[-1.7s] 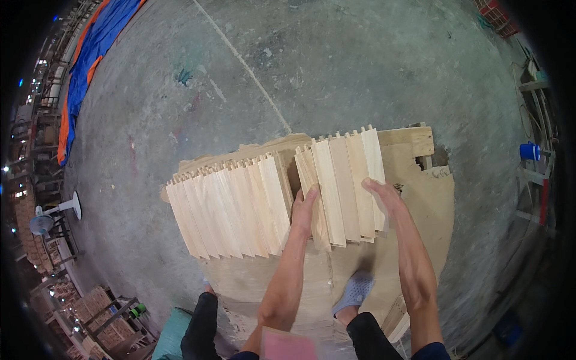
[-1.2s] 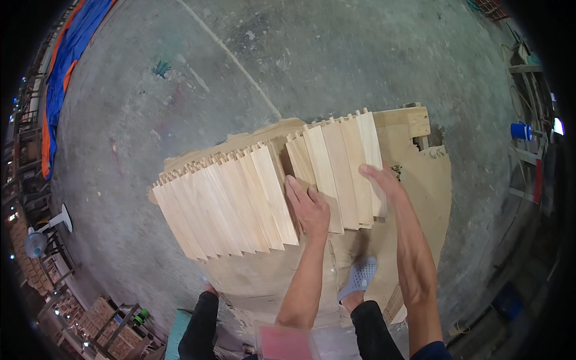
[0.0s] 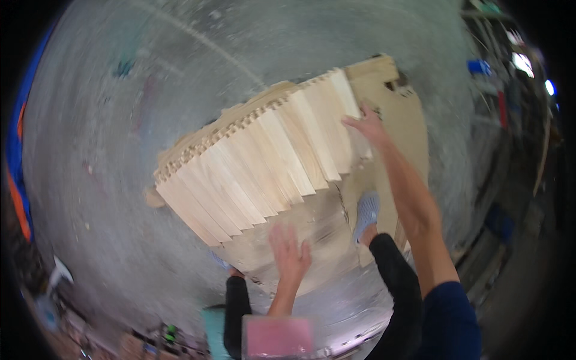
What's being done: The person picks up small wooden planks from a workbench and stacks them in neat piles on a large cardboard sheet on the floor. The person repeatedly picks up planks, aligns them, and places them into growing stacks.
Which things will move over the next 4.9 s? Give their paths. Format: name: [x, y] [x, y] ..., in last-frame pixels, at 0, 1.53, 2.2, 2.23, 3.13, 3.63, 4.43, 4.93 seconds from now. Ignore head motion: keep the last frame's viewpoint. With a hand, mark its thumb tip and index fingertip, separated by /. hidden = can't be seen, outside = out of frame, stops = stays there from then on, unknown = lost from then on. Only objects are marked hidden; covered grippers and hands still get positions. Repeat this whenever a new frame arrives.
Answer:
wide stack of wooden planks: [320, 130] [304, 131] stops
bundle of mitred wooden planks: hidden [378, 215] [353, 228] [351, 229] [371, 114] [369, 112] [350, 121] [344, 117]
bundle of mitred wooden planks: hidden [400, 216] [381, 232] [377, 233] [375, 167] [375, 167] [374, 167] [380, 166]
left hand: [308, 240]/[291, 221] [374, 234]/[367, 215] [377, 237]/[364, 224] [375, 238]/[362, 225] [350, 96]/[373, 100] [358, 113]/[370, 107] [359, 129]/[345, 115] [324, 52]/[303, 55]
right hand: [342, 115]/[358, 104] [401, 225]/[403, 208] [383, 240]/[375, 224] [380, 241]/[372, 226] [363, 173]/[387, 170] [364, 175]/[389, 171] [363, 174]/[388, 171] [367, 171]/[392, 170]

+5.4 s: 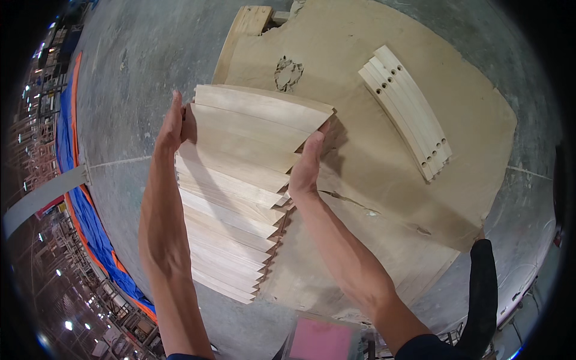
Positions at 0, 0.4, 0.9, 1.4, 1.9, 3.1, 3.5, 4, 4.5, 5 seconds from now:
bundle of mitred wooden planks: [409, 110] [409, 110] [409, 110] [409, 110] [409, 110] [445, 145] [462, 225] [462, 243] [369, 69] [260, 79]
left hand: [176, 89]/[202, 101] [172, 103]/[195, 120] [175, 114]/[202, 127] [169, 131]/[195, 140] [174, 136]/[192, 143] [420, 175]/[430, 118] [458, 249]/[445, 195] [420, 286]/[493, 272] [396, 282]/[415, 256] [373, 320]/[379, 299]
right hand: [320, 129]/[325, 115] [309, 160]/[314, 140] [305, 168]/[314, 147] [305, 197]/[315, 173] [295, 207]/[303, 187] [438, 169]/[430, 117] [476, 227]/[458, 205] [494, 235]/[427, 223] [372, 74]/[344, 46] [234, 87]/[245, 75]

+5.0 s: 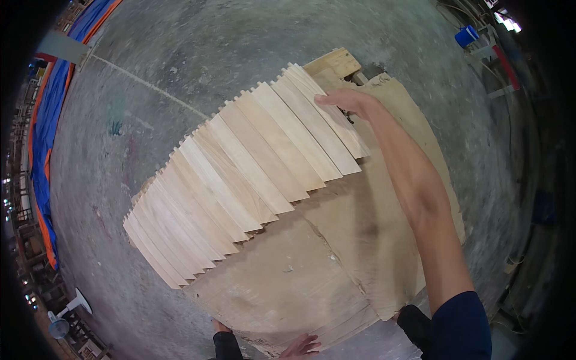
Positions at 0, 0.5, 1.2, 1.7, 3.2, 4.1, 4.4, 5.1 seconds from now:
bundle of mitred wooden planks: [328, 110] [333, 111] [316, 113] [322, 119] [332, 127] [354, 103] hidden hidden
left hand: [301, 348]/[309, 333] [291, 338]/[296, 316] [293, 52]/[280, 70] [306, 58]/[298, 67] [320, 60]/[302, 54] [151, 236]/[167, 229] [147, 250]/[143, 257] outside
right hand: [311, 101]/[315, 97] [323, 100]/[328, 101] [367, 153]/[367, 144] [367, 156]/[363, 147] [366, 162]/[365, 147] [359, 93]/[361, 96] [402, 200]/[408, 163] unknown

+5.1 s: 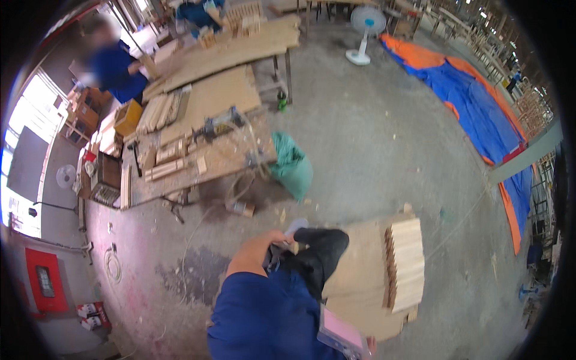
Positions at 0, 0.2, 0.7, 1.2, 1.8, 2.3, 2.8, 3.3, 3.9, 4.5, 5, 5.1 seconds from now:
bundle of drilled wooden planks: [153, 112] [153, 112] [153, 112] [153, 112] [153, 112] [151, 111] [153, 110] [151, 114] [144, 111] [166, 177] [170, 179] [172, 178]
bundle of drilled wooden planks: [169, 111] [169, 111] [169, 111] [169, 111] [169, 111] [167, 114] [168, 114] [167, 115] [174, 111] [182, 123] [215, 157] [217, 158]
left hand: [296, 241]/[289, 243] [250, 262]/[249, 268] [183, 224]/[181, 225] [172, 197]/[172, 202] [147, 115]/[137, 113] [153, 118]/[147, 113] [155, 121]/[150, 115] [158, 121]/[149, 113] [139, 122]/[140, 115] [153, 195]/[167, 175] [164, 198]/[170, 177] [165, 196]/[170, 175]
right hand: [368, 336]/[371, 331] [339, 330]/[341, 329] [298, 256]/[303, 259] [220, 179]/[229, 176] [179, 143]/[186, 141] [157, 118]/[170, 108] [159, 119]/[173, 105] [158, 118]/[176, 105] [166, 113]/[179, 102] [180, 131]/[195, 111] [213, 167]/[231, 144] [214, 169]/[231, 146]

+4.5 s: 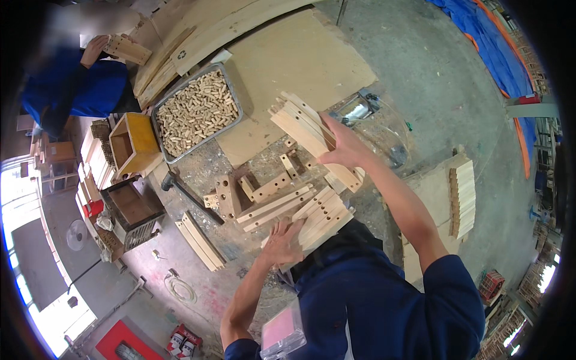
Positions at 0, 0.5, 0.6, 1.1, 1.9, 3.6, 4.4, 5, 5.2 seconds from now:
bundle of drilled wooden planks: [311, 225] [292, 213] [295, 210] [283, 207] stops
bundle of drilled wooden planks: [317, 141] [386, 182] [385, 182] [300, 177] [291, 221] stops
small flat wooden block: [335, 182] [335, 182] [335, 182] [335, 181] [336, 179] [343, 169] [329, 160] [322, 158] [326, 156]
left hand: [301, 256]/[301, 217] [290, 238]/[290, 210] [290, 235]/[288, 207] [305, 205]/[288, 179] [282, 225]/[277, 216] [280, 169]/[275, 158] [281, 168]/[274, 167] [282, 167]/[277, 159] [285, 158]/[280, 152]
right hand: [322, 157]/[323, 110] [385, 194]/[392, 155] [381, 194]/[389, 157] [299, 188]/[303, 153] [339, 185]/[344, 175] [342, 171]/[341, 167] [331, 159]/[328, 158] [326, 156]/[321, 152] [334, 157]/[329, 153]

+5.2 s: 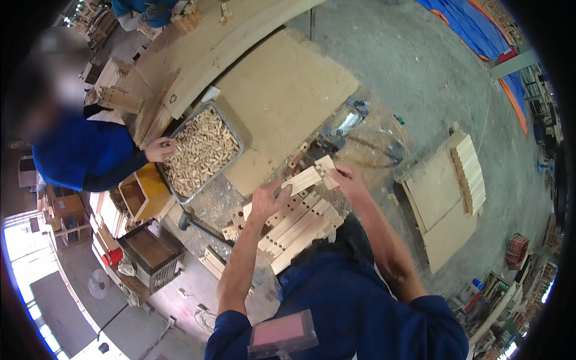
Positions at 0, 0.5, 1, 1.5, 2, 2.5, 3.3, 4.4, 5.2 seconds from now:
small flat wooden block: [328, 172] [386, 214] [372, 195] [373, 202] [372, 197] [343, 183] [324, 178] [366, 189] [359, 193]
single mitred wooden plank: [284, 191] [262, 115] stops
single mitred wooden plank: hidden hidden hidden [297, 233] [280, 197] [280, 196] [284, 203] [265, 113] [256, 116]
left hand: [289, 182]/[284, 178] [256, 114]/[253, 118] [284, 225]/[272, 226] [316, 232]/[301, 214] [290, 189]/[284, 190] [290, 192]/[282, 192] [294, 195]/[283, 200] [260, 113]/[247, 113] [306, 248]/[300, 234]
right hand: [334, 171]/[329, 169] [386, 213]/[383, 210] [376, 195]/[372, 191] [375, 200]/[371, 196] [374, 198]/[371, 192] [346, 182]/[342, 179] [327, 177]/[324, 177] [369, 190]/[365, 187] [363, 194]/[359, 191]

